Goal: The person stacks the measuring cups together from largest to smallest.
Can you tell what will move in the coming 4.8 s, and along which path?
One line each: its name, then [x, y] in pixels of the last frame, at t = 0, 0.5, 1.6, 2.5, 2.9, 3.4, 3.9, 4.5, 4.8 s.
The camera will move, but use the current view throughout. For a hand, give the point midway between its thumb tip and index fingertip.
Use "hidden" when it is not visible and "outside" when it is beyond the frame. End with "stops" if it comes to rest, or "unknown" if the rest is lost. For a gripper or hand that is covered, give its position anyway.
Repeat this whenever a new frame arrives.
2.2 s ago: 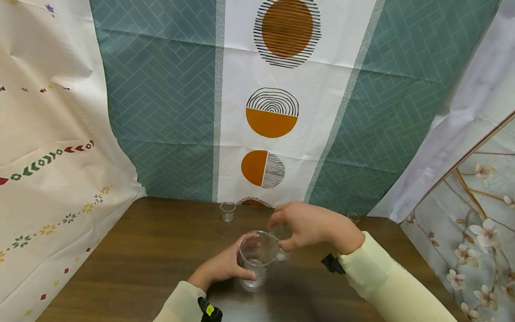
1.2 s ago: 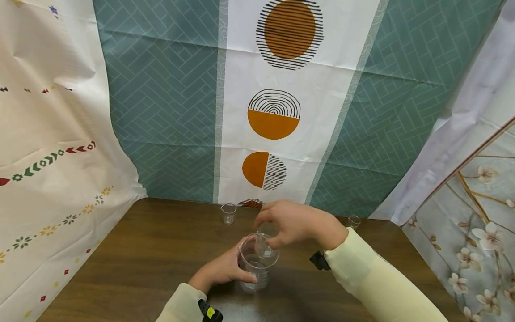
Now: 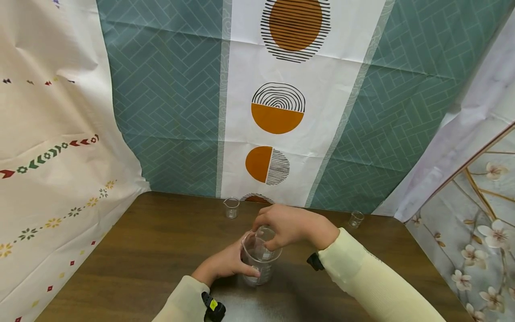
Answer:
medium clear measuring cup: [264, 242] [260, 244] [255, 251] [255, 253] [255, 253] stops
right hand: [256, 239] [254, 243] [250, 250] [248, 251] stops

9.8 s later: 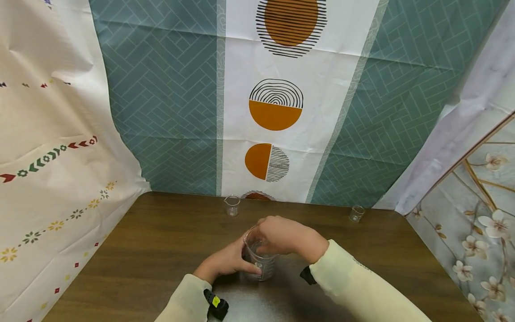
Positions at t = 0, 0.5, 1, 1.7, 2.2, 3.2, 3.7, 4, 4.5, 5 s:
right hand: [251, 248] [253, 234] [253, 223] [252, 215] [251, 211] [247, 207] [243, 204] [241, 202] stops

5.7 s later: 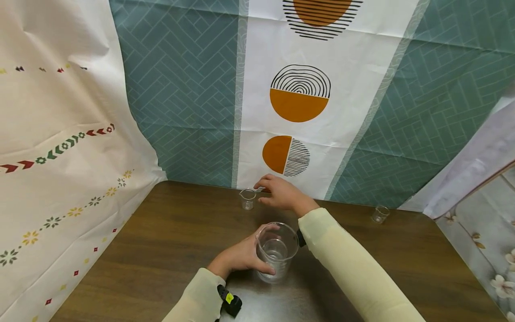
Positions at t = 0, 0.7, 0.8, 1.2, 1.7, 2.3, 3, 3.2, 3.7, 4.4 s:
right hand: [255, 195] [253, 194] [253, 194] [252, 194] [250, 194] [247, 194] [243, 195] stops

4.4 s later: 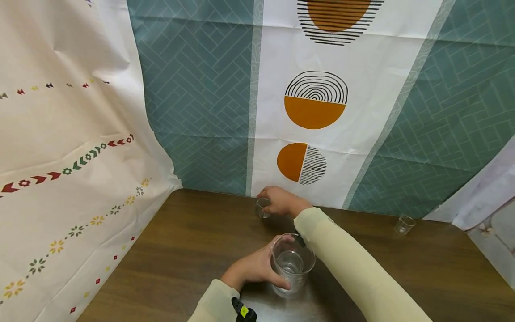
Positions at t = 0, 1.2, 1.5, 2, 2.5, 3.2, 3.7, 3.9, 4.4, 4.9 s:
small clear measuring cup: [263, 207] [271, 206] [274, 207] [279, 207] [284, 208] [289, 208] stops
right hand: [258, 204] [265, 202] [267, 203] [272, 203] [276, 204] [279, 206] stops

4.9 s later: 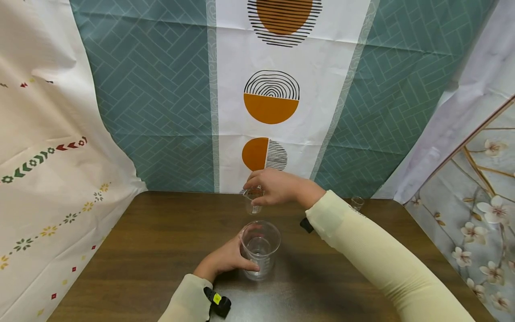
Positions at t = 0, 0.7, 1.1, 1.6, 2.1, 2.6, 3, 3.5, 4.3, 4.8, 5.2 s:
small clear measuring cup: [253, 199] [258, 208] [259, 214] [261, 219] [261, 226] [261, 234] [260, 237] [258, 239] [255, 243] [255, 246] [255, 247]
right hand: [245, 198] [249, 206] [250, 212] [253, 217] [254, 226] [253, 233] [253, 237] [252, 241] [251, 246] stops

